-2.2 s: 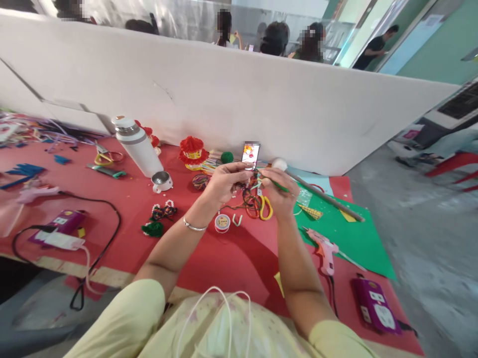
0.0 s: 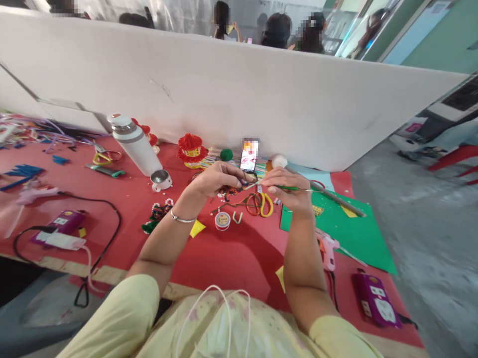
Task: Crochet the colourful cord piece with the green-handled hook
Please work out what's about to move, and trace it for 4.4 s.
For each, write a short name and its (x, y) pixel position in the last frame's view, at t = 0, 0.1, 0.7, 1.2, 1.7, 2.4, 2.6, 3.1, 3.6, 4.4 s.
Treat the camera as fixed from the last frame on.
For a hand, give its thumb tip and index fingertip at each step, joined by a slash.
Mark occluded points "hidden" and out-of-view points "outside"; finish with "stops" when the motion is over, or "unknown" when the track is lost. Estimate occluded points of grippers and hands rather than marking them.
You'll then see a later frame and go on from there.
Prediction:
green-handled crochet hook: (288, 188) (289, 189) (277, 182) (280, 176) (273, 183) (283, 179) (279, 182) (267, 194) (284, 178) (266, 192)
colourful cord crochet piece: (243, 184) (244, 184) (247, 176) (248, 179) (248, 175) (249, 180) (249, 179) (247, 174) (248, 184) (248, 176)
left hand: (242, 187)/(250, 181) (241, 187)/(249, 183) (255, 175)/(256, 162) (253, 177)/(255, 168) (250, 173)/(250, 160) (245, 177)/(253, 172) (246, 176)/(251, 170) (253, 169)/(252, 163) (251, 184)/(254, 179) (254, 167)/(251, 160)
right hand: (265, 190)/(262, 185) (266, 190)/(264, 186) (258, 177)/(254, 171) (272, 172)/(265, 168) (259, 173)/(257, 168) (265, 175)/(261, 175) (262, 176)/(256, 174) (251, 180)/(248, 174) (270, 177)/(261, 180) (251, 179)/(250, 173)

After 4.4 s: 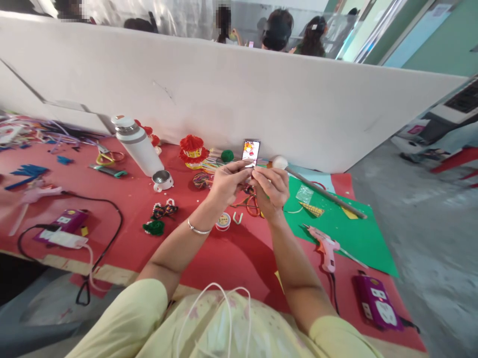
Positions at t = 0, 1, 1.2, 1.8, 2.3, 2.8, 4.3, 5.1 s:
green-handled crochet hook: (267, 193) (301, 185) (293, 186) (286, 183) (285, 184) (283, 182) (278, 181) (282, 180)
colourful cord crochet piece: (249, 177) (240, 183) (243, 181) (245, 181) (246, 181) (247, 181) (249, 177) (248, 182)
left hand: (254, 168)/(252, 161) (242, 179)/(242, 174) (246, 176)/(244, 173) (247, 176)/(245, 173) (248, 175)/(246, 173) (248, 175)/(244, 177) (250, 173)/(252, 164) (247, 182)/(252, 183)
right hand: (251, 180)/(250, 174) (280, 182)/(276, 178) (271, 182)/(268, 178) (266, 180)/(264, 176) (265, 181)/(263, 178) (266, 179)/(262, 177) (262, 176)/(258, 171) (270, 178)/(263, 178)

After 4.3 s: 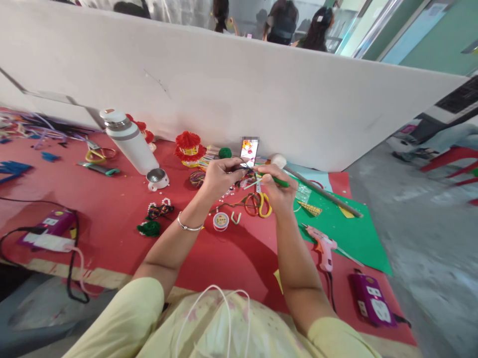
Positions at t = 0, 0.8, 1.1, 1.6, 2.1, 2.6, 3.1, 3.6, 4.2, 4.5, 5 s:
green-handled crochet hook: (278, 181) (282, 180) (274, 184) (270, 192) (269, 192) (273, 189) (281, 180) (275, 183) (269, 185) (262, 191) (273, 179)
colourful cord crochet piece: (248, 176) (247, 181) (246, 177) (245, 173) (244, 173) (242, 180) (246, 182) (249, 182) (236, 181) (233, 182) (241, 178)
left hand: (250, 172)/(252, 163) (246, 182)/(251, 182) (242, 173)/(247, 174) (244, 168)/(248, 168) (245, 165)/(244, 152) (246, 174)/(248, 162) (245, 182)/(251, 175) (251, 182)/(255, 170) (243, 173)/(244, 160) (239, 175)/(244, 165) (242, 175)/(244, 156)
right hand: (261, 176)/(257, 170) (270, 178)/(262, 178) (258, 181)/(252, 175) (251, 183)/(249, 174) (250, 182)/(249, 172) (249, 186)/(246, 177) (265, 174)/(259, 177) (263, 181)/(255, 177) (244, 180)/(241, 173) (241, 188)/(235, 180) (257, 172)/(252, 169)

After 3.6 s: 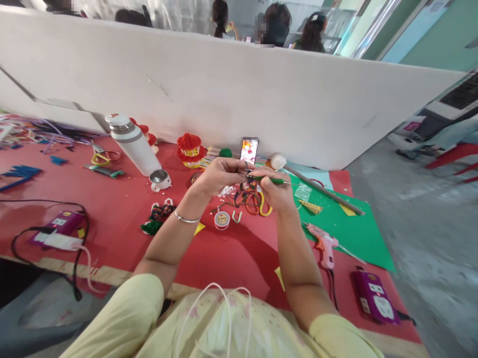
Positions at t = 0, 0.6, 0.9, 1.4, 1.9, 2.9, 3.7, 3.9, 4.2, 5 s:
green-handled crochet hook: (273, 181) (267, 183) (261, 189) (272, 178) (272, 181) (273, 186) (269, 185) (260, 189) (272, 182) (282, 183)
colourful cord crochet piece: (248, 181) (236, 180) (233, 181) (240, 177) (242, 176) (236, 177) (241, 176) (243, 174) (237, 176) (239, 180)
left hand: (251, 181)/(255, 169) (242, 171)/(243, 159) (238, 174)/(243, 165) (242, 174)/(243, 156) (243, 171)/(243, 153) (237, 172)/(241, 161) (244, 171)/(245, 159) (244, 168)/(244, 157) (238, 176)/(243, 164) (239, 177)/(244, 168)
right hand: (262, 179)/(254, 176) (243, 179)/(240, 172) (240, 186)/(234, 178) (256, 171)/(251, 168) (257, 171)/(252, 168) (253, 184)/(252, 174) (251, 177)/(247, 171) (248, 180)/(249, 172) (254, 182)/(252, 173) (261, 182)/(257, 176)

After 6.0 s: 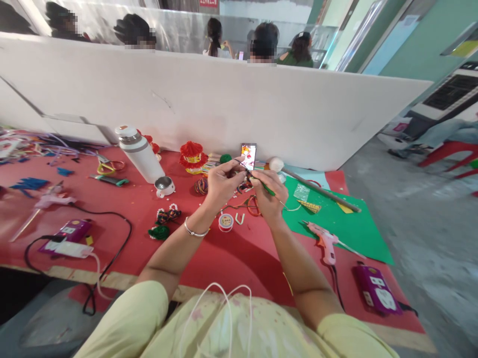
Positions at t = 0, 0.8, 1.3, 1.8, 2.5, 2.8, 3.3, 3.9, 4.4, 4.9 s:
green-handled crochet hook: (268, 190) (274, 189) (282, 188) (265, 191) (283, 176) (281, 180) (271, 200) (274, 189) (270, 198) (281, 193)
left hand: (248, 174)/(248, 167) (242, 178)/(245, 170) (239, 186)/(248, 179) (248, 176)/(247, 162) (248, 192)/(255, 183) (247, 188)/(251, 181) (247, 185)/(251, 178) (248, 183)/(250, 179) (243, 184)/(245, 185) (246, 183)/(245, 185)
right hand: (252, 182)/(250, 174) (254, 192)/(253, 182) (264, 193)/(259, 186) (249, 187)/(248, 178) (267, 182)/(262, 183) (262, 185)/(258, 185) (250, 195)/(247, 187) (264, 185)/(256, 183) (253, 193)/(250, 190) (265, 186)/(259, 187)

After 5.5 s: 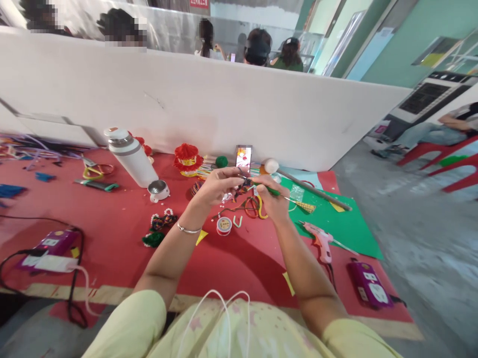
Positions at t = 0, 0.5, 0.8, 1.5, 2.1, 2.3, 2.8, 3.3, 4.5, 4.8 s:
green-handled crochet hook: (272, 190) (285, 196) (298, 196) (279, 198) (288, 200) (293, 200) (290, 206) (272, 202) (287, 201) (289, 203)
colourful cord crochet piece: (244, 184) (253, 190) (265, 188) (249, 187) (248, 190) (248, 192) (247, 190) (253, 187) stops
left hand: (245, 182)/(249, 172) (258, 190)/(257, 166) (267, 183)/(265, 165) (249, 183)/(248, 171) (248, 188)/(251, 177) (247, 192)/(253, 182) (247, 191)/(253, 181) (255, 189)/(256, 172) stops
right hand: (257, 186)/(252, 181) (268, 192)/(262, 188) (279, 187)/(272, 183) (263, 199)/(260, 186) (270, 203)/(265, 194) (273, 204)/(267, 195) (271, 209)/(265, 200) (257, 196)/(257, 186) (269, 202)/(265, 193) (270, 205)/(264, 196)

